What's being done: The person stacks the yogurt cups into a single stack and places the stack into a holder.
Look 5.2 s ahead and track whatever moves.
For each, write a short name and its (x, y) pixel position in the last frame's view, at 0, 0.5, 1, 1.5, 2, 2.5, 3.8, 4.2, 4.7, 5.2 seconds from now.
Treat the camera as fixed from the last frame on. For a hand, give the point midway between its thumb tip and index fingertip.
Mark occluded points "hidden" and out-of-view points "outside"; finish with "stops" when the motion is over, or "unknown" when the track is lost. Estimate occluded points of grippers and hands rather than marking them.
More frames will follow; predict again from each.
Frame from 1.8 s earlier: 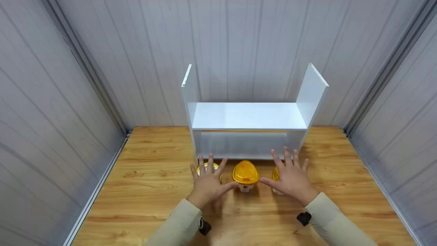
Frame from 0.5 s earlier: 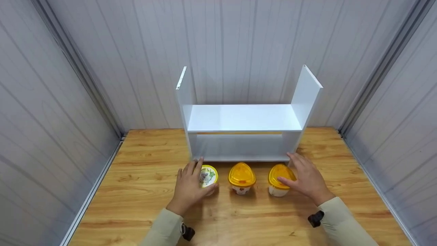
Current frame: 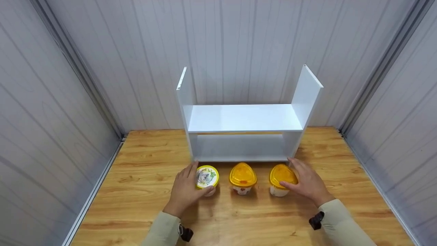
yogurt cup with orange triangular lid and pale label: (281, 180) (281, 180) (281, 180) (281, 180) (284, 180) (284, 181) (282, 177) (282, 173) (281, 169) (281, 167)
right hand: (282, 169) (281, 172) (281, 173) (282, 174) (281, 174) (282, 174) (280, 169) (279, 165) (277, 160) (276, 157)

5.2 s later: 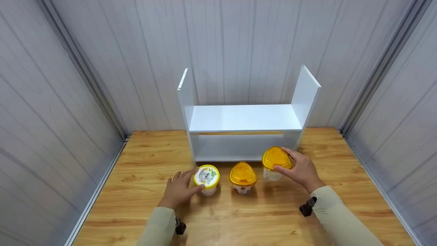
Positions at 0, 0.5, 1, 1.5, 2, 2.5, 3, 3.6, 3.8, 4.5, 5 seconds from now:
yogurt cup with orange triangular lid and pale label: (276, 163) (274, 160) (270, 157) (267, 154) (262, 151) (257, 150) (250, 150) (241, 150) (238, 151) (229, 153) (222, 156)
right hand: (275, 156) (273, 153) (271, 150) (267, 147) (262, 144) (257, 142) (249, 142) (240, 142) (237, 143) (227, 146) (220, 148)

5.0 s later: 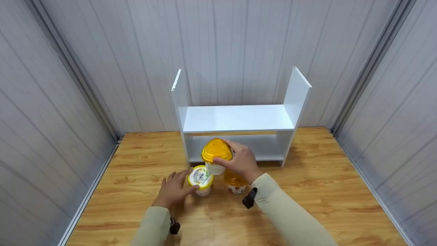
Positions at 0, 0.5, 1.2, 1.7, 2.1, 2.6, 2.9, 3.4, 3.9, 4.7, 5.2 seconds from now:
yogurt cup with orange triangular lid and pale label: (216, 156) (211, 158) (207, 162) (204, 164) (202, 165) (200, 165) stops
right hand: (215, 148) (209, 150) (205, 154) (203, 156) (201, 156) (198, 156) (197, 157) (196, 157) (195, 158) (208, 157) (222, 157)

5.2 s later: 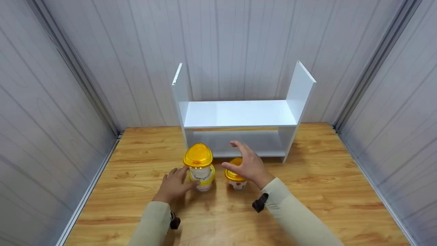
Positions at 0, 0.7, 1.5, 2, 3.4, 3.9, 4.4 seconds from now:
strawberry yogurt cup with orange triangular lid: (236, 176) (236, 176) (238, 172) (238, 173) (237, 162) (236, 158) (236, 154)
right hand: (224, 153) (235, 163) (235, 167) (235, 166) (233, 155) (233, 151) (232, 145)

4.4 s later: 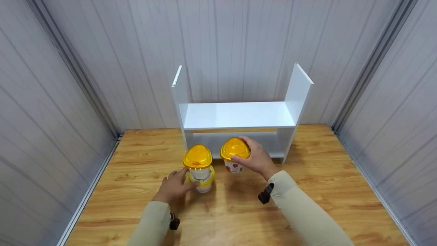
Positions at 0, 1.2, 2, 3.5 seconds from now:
strawberry yogurt cup with orange triangular lid: (235, 154) (229, 145) (223, 139) (203, 135)
right hand: (231, 146) (226, 135) (221, 130) (199, 126)

